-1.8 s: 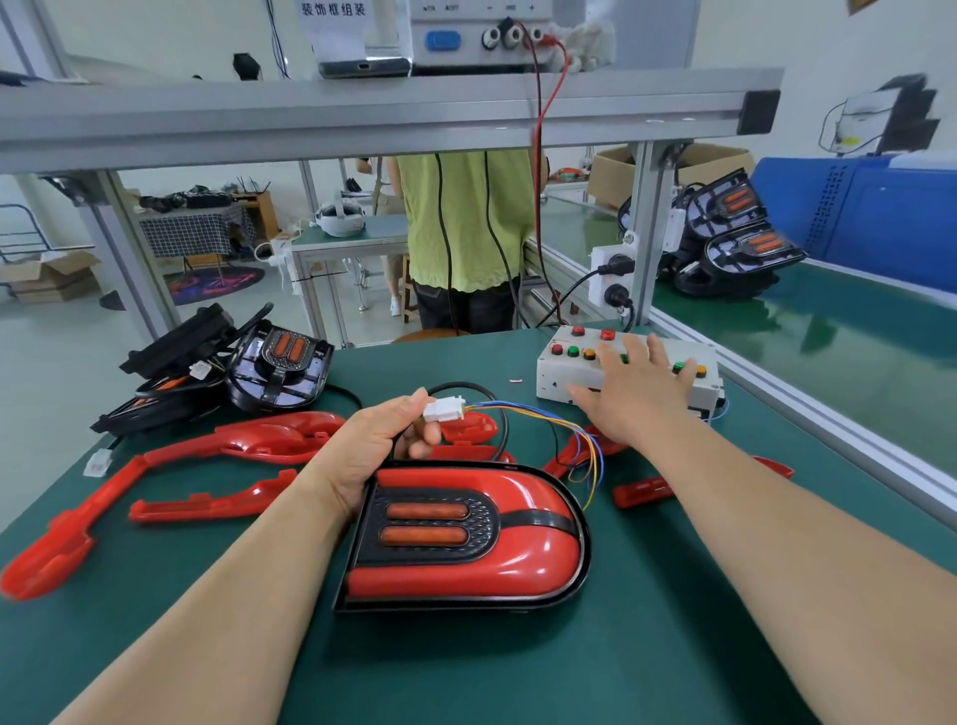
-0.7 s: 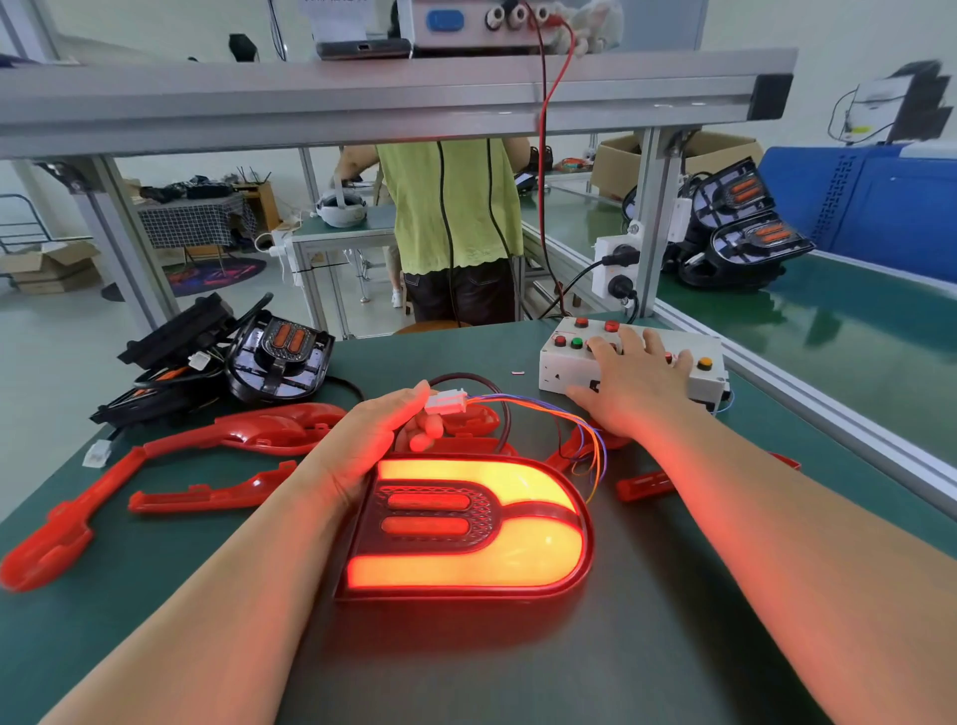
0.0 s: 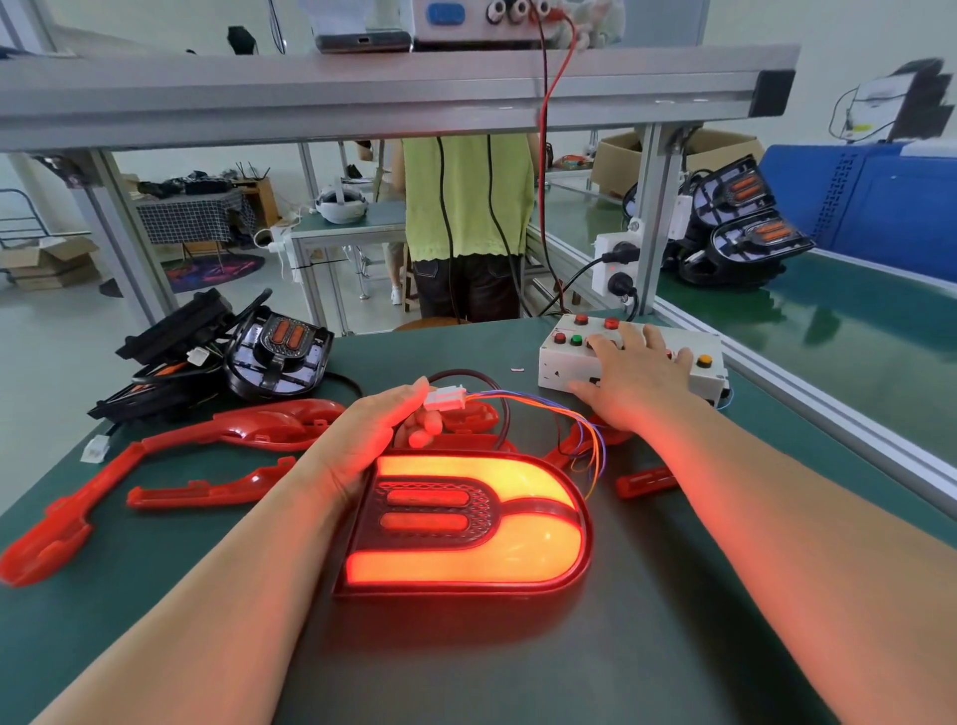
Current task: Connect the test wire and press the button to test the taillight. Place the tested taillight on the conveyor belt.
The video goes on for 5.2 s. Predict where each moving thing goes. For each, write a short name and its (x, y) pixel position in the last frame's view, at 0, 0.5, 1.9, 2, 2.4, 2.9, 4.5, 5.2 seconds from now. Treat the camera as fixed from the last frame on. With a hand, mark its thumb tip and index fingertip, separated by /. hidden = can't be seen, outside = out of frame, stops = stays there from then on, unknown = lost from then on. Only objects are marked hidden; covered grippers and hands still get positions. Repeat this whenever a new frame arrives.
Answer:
red and black taillight: (465, 522) (465, 522) (465, 522) (465, 522) (465, 522) (465, 522) (364, 251) (730, 361)
multicolored test wire with white connector: (541, 404) (540, 404) (490, 405) (491, 405) (503, 402) (557, 413) (629, 466) (629, 466)
left hand: (428, 381)/(434, 423) (427, 380)/(434, 425) (447, 398)/(455, 409) (448, 398)/(456, 410) (451, 393)/(461, 404) (441, 417)/(444, 435) (332, 303)/(352, 303) (573, 329)/(596, 334)
right hand: (567, 377)/(590, 335) (571, 381)/(593, 332) (459, 406)/(464, 399) (461, 406)/(465, 400) (480, 406)/(479, 400) (547, 411)/(555, 407) (556, 330)/(495, 381) (731, 290)/(696, 269)

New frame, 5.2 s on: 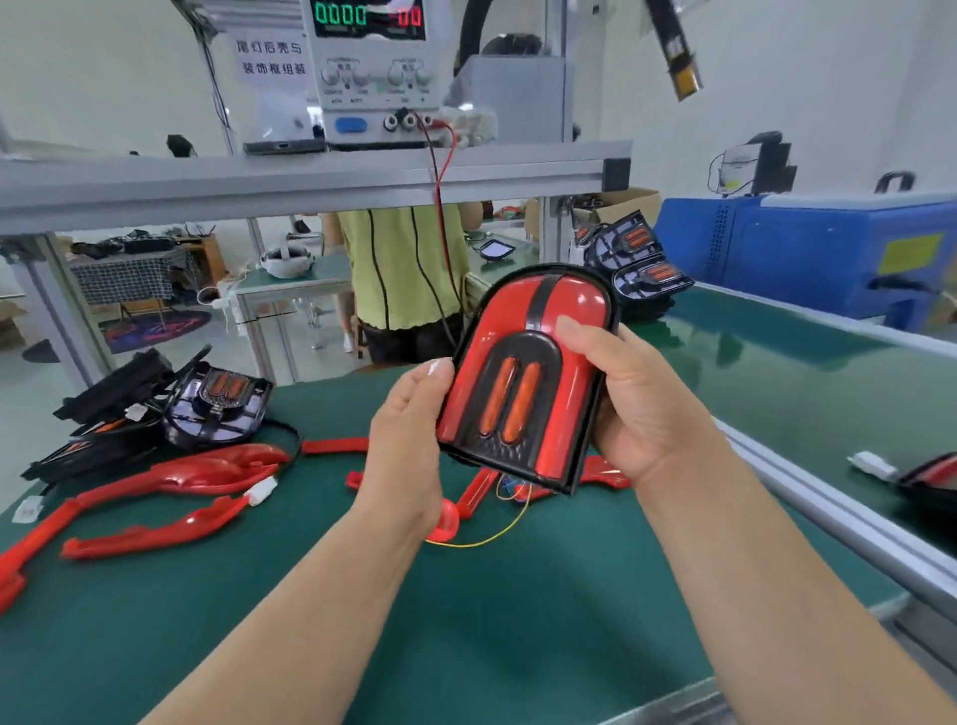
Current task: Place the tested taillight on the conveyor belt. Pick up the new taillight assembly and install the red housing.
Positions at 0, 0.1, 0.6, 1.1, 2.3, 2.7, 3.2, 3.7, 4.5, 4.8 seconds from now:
red and black taillight: (528, 378) (565, 384) (867, 391) outside outside outside outside outside hidden hidden
left hand: (451, 363)/(474, 367) (486, 368)/(522, 375) (748, 362)/(772, 383) outside outside unknown
right hand: (549, 329)/(531, 314) (588, 333)/(565, 318) (922, 326)/(872, 316) unknown

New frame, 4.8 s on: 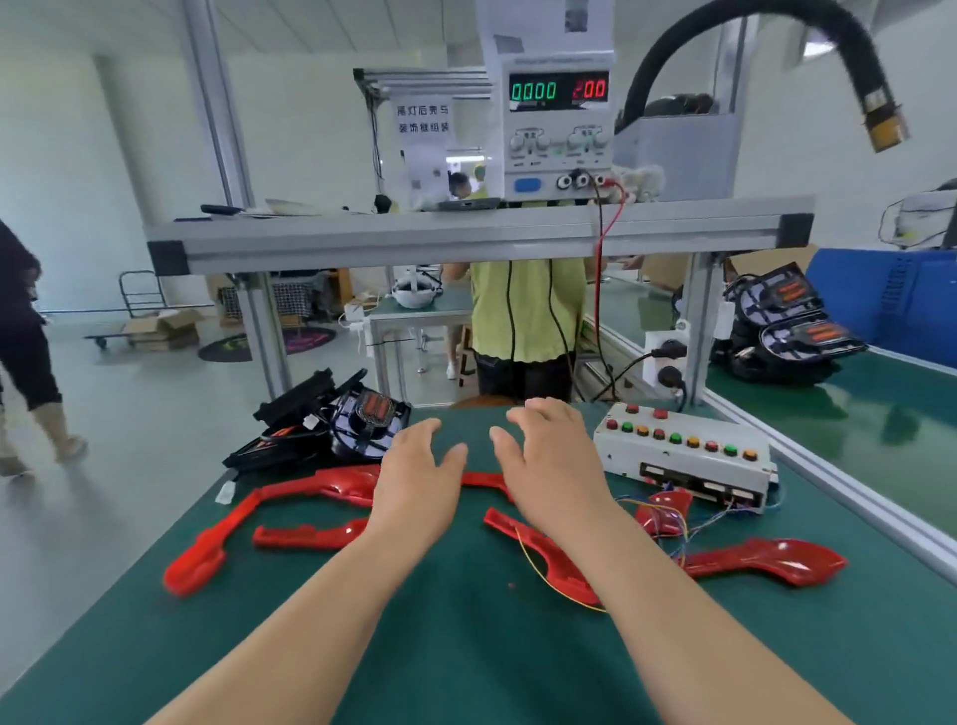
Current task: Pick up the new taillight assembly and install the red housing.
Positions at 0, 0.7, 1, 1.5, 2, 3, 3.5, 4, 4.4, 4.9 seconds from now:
black taillight assembly with orange strips: (296, 399) (296, 399) (330, 378) (321, 366) (429, 406) (531, 525) (527, 537) (536, 497) (522, 503) (527, 484)
curved red housing piece: (481, 481) (481, 481) (481, 481) (481, 481) (481, 481) (481, 481) (497, 479) (473, 412) (522, 480) (545, 504)
left hand: (460, 440)/(435, 413) (339, 391)/(312, 370) (337, 394)/(313, 383) (323, 390)/(312, 378) (422, 490)/(423, 465) (373, 473)/(358, 486) (468, 486)/(473, 456) (428, 426)/(450, 409) (470, 500)/(500, 474) (493, 517)/(522, 489)
right hand: (494, 426)/(512, 409) (464, 487)/(472, 453) (462, 489)/(469, 455) (466, 495)/(469, 462) (499, 433)/(478, 449) (568, 487)/(544, 502) (560, 492)/(532, 504) (579, 469)/(553, 479) (582, 459)/(553, 468) (582, 457)/(548, 468)

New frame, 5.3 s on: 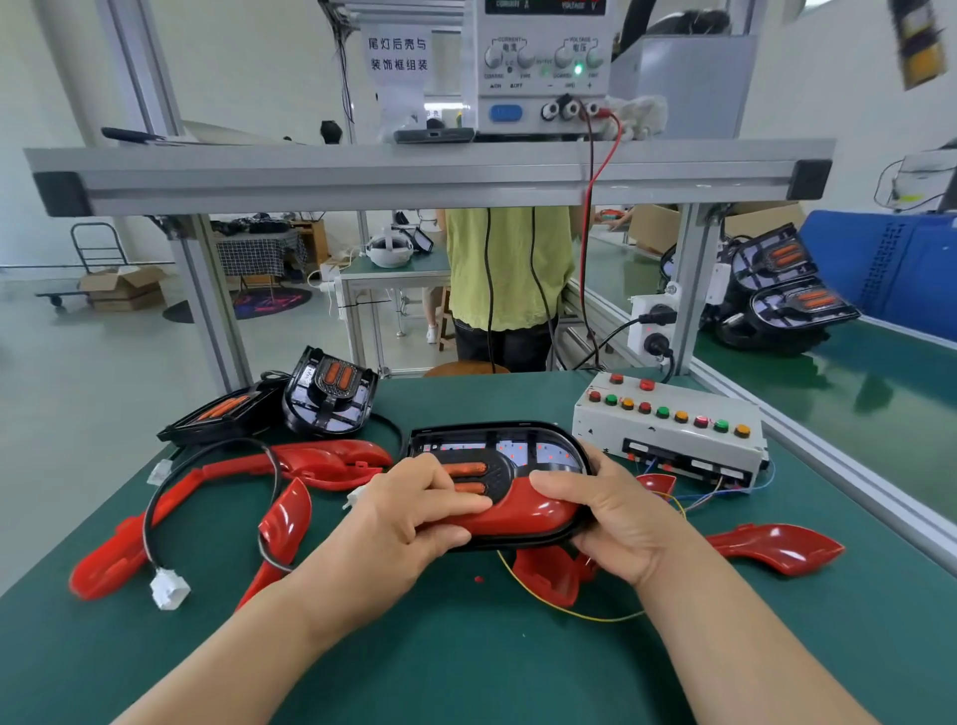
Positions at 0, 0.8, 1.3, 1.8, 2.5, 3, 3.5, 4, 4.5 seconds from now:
curved red housing piece: (514, 511) (498, 502) (495, 497) (506, 494) (504, 503) (507, 514) (504, 508) (493, 505) (490, 502)
left hand: (464, 527)/(494, 496) (428, 495)/(429, 523) (426, 489)/(429, 505) (444, 499)/(453, 460) (466, 519)/(476, 492) (473, 529)/(481, 509) (469, 512)/(465, 456) (417, 485)/(432, 505) (417, 476)/(412, 504)
right hand: (526, 493)/(517, 443) (528, 480)/(518, 441) (525, 475)/(519, 434) (564, 429)/(522, 442) (557, 430)/(509, 446) (539, 433)/(500, 442) (521, 489)/(517, 440) (527, 482)/(517, 434) (524, 481)/(513, 433)

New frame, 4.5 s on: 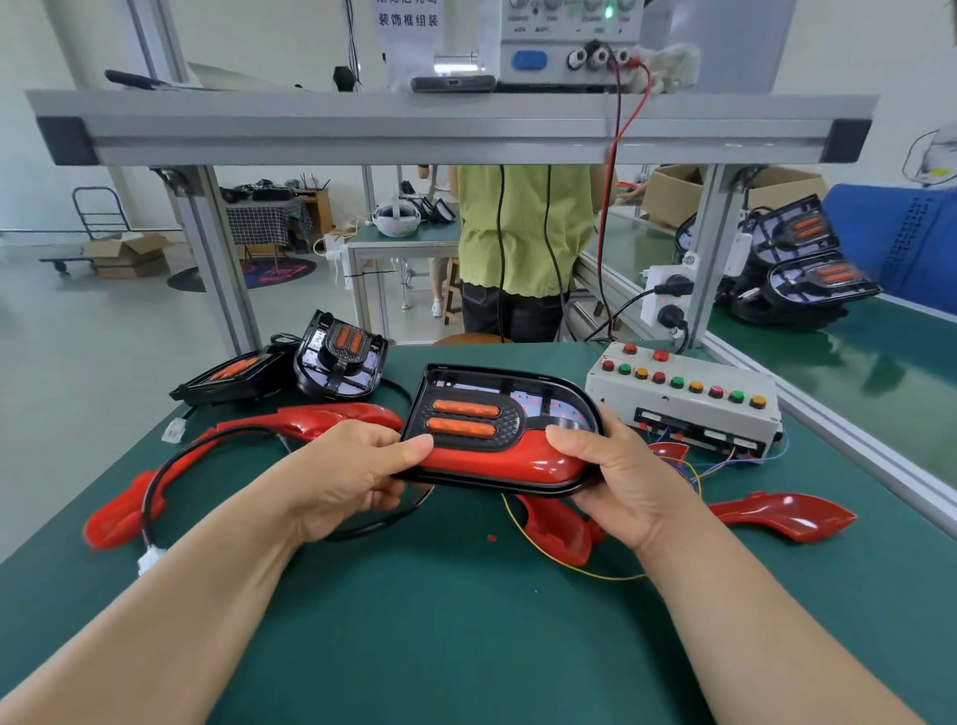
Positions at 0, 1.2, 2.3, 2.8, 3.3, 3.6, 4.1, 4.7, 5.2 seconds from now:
black taillight assembly with orange strips: (501, 428) (493, 400) (521, 387) (519, 377) (510, 423) (509, 444) (497, 459) (478, 481) (482, 479)
curved red housing piece: (505, 462) (503, 428) (552, 420) (548, 406) (519, 453) (528, 475) (519, 489) (503, 507) (499, 513)
curved red housing piece: (311, 475) (311, 475) (311, 475) (311, 475) (311, 475) (311, 475) (309, 491) (487, 403) (497, 423)
left hand: (432, 436)/(425, 464) (429, 434)/(450, 449) (473, 443)/(478, 450) (448, 430)/(468, 441) (365, 389)/(366, 419) (316, 428)/(294, 458) (349, 469)/(337, 471) (461, 387)/(489, 386) (478, 432)/(486, 388)
right hand: (540, 442)/(528, 397) (549, 413)/(534, 395) (482, 439)/(489, 429) (511, 409)/(499, 396) (580, 378)/(543, 386) (583, 377)/(529, 390) (571, 375)/(515, 398) (554, 378)/(507, 390) (535, 396)/(518, 406)

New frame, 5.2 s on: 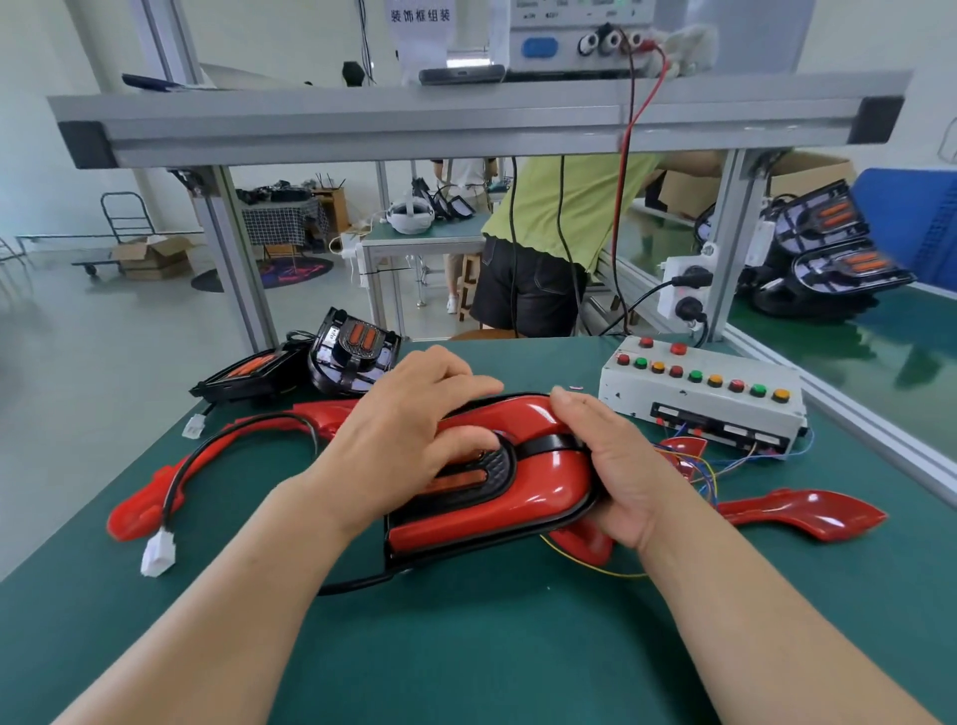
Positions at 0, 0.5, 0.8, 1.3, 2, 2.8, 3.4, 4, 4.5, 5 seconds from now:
black taillight assembly with orange strips: (493, 475) (499, 478) (503, 477) (505, 476) (511, 470) (509, 463) (507, 460) (497, 457) (497, 450) (507, 487)
curved red housing piece: (511, 510) (517, 511) (520, 509) (522, 508) (523, 505) (521, 501) (518, 505) (508, 491) (511, 475) (516, 522)
curved red housing piece: (501, 417) (509, 415) (512, 413) (513, 415) (512, 413) (505, 411) (501, 408) (497, 407) (497, 401) (507, 437)
left hand: (489, 427)/(497, 383) (465, 418)/(494, 392) (464, 419)/(496, 392) (462, 422)/(493, 395) (472, 409)/(460, 361) (446, 409)/(457, 422) (432, 389)/(477, 404) (425, 388)/(470, 417) (418, 388)/(469, 416) (434, 408)/(465, 446)
right hand: (547, 391)/(530, 402) (590, 369)/(533, 395) (587, 371)/(535, 397) (580, 378)/(535, 405) (550, 414)/(539, 403) (549, 406)/(545, 396) (548, 420)/(535, 400) (594, 374)/(532, 401) (587, 375)/(534, 396) (555, 413)/(522, 443)

